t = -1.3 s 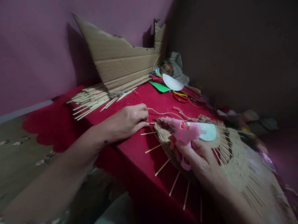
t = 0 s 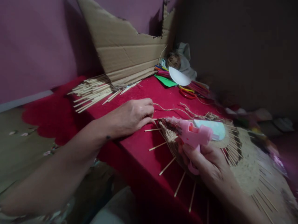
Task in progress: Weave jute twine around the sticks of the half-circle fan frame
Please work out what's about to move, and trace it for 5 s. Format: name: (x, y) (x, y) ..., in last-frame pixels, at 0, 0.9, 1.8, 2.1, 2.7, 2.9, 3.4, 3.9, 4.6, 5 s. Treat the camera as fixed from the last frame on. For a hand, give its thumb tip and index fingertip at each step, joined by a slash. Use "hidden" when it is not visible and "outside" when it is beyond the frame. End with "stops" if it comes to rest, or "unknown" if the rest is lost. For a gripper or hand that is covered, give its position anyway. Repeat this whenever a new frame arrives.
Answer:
pink hot glue gun: (193, 136) (192, 138) outside outside outside stops
half-circle woven stick fan: (212, 156) (212, 156) (212, 156) (212, 156) (212, 156) (212, 156) (212, 156) (207, 152) (209, 151) (209, 150)
loose length of jute twine: (173, 110) (173, 110) (173, 110) (173, 110) (173, 110) (173, 110) (158, 105) (159, 106) (159, 109) (160, 109)
right hand: (183, 141)/(187, 162) (182, 147)/(182, 157) outside outside (243, 167)/(226, 157) (174, 120)/(164, 116) (163, 118)/(158, 117) (164, 119)/(157, 118) (164, 117)/(159, 119) (165, 117)/(160, 117)

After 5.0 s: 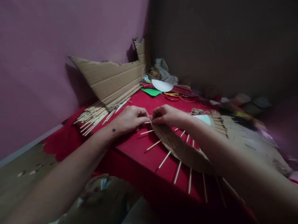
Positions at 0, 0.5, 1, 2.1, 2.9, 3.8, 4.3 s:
loose length of jute twine: (150, 117) (148, 118) (148, 118) (149, 119) (143, 119) (168, 111) (168, 111)
left hand: (150, 120)/(149, 123) (148, 123)/(148, 125) (150, 126)/(149, 127) (147, 127)/(147, 127) (138, 111)/(137, 110) (175, 96)/(177, 95) (169, 92)/(169, 93)
right hand: (154, 123)/(151, 124) (152, 123)/(148, 122) (153, 123)/(149, 124) (152, 121)/(152, 124) (149, 121)/(148, 122) (154, 120)/(149, 118) (155, 119)/(150, 119)

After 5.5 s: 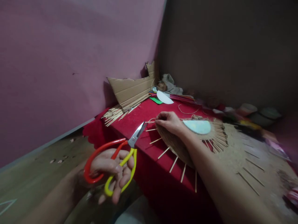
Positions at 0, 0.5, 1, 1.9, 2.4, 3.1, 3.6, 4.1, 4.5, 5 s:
half-circle woven stick fan: (197, 144) (195, 144) (196, 144) (195, 144) (196, 143) (194, 142) (191, 141) (191, 141) (192, 142) (194, 144)
red and yellow scissors: (125, 151) (128, 150) (133, 147) (134, 148) (148, 125) (161, 103) (161, 106) stops
white half-circle cutout: (164, 98) (164, 98) (164, 98) (164, 98) (164, 98) (164, 98) (165, 98) (163, 94) (162, 93) (163, 91)
loose length of jute twine: (152, 119) (151, 120) (151, 119) (150, 119) (172, 114) stops
left hand: (120, 169)/(132, 167) (123, 166)/(133, 165) (130, 161)/(136, 161) (132, 158)/(135, 162) unknown
right hand: (157, 122)/(156, 122) (157, 123)/(156, 122) (157, 123)/(157, 122) (157, 124)/(157, 122) (156, 125)/(154, 124) (153, 124)/(152, 126) (151, 126)/(152, 128) (152, 124)/(153, 128) (152, 124)/(153, 129) (159, 124)/(156, 123)

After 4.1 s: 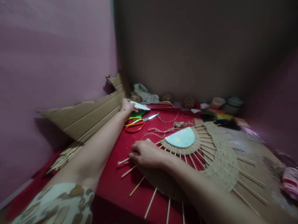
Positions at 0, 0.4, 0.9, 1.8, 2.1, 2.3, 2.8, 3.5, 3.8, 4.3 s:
half-circle woven stick fan: (182, 159) (183, 160) (186, 164) (184, 163) (182, 161) (183, 161) (182, 158) (185, 165) (185, 165) (186, 161)
loose length of jute twine: (151, 134) (151, 134) (151, 134) (131, 139) (154, 128) (169, 121) (178, 114) (176, 113) stops
left hand: (134, 105)/(131, 100) (131, 104)/(127, 99) (128, 142)/(129, 139) (130, 140)/(128, 143) unknown
right hand: (130, 155)/(133, 158) (131, 154)/(134, 158) (139, 150)/(135, 150) (136, 154)/(131, 153) (135, 156)/(131, 154) (132, 156)/(129, 154) (129, 159)/(131, 156) (145, 136)/(138, 138) (140, 163)/(128, 158) (133, 177)/(126, 160)

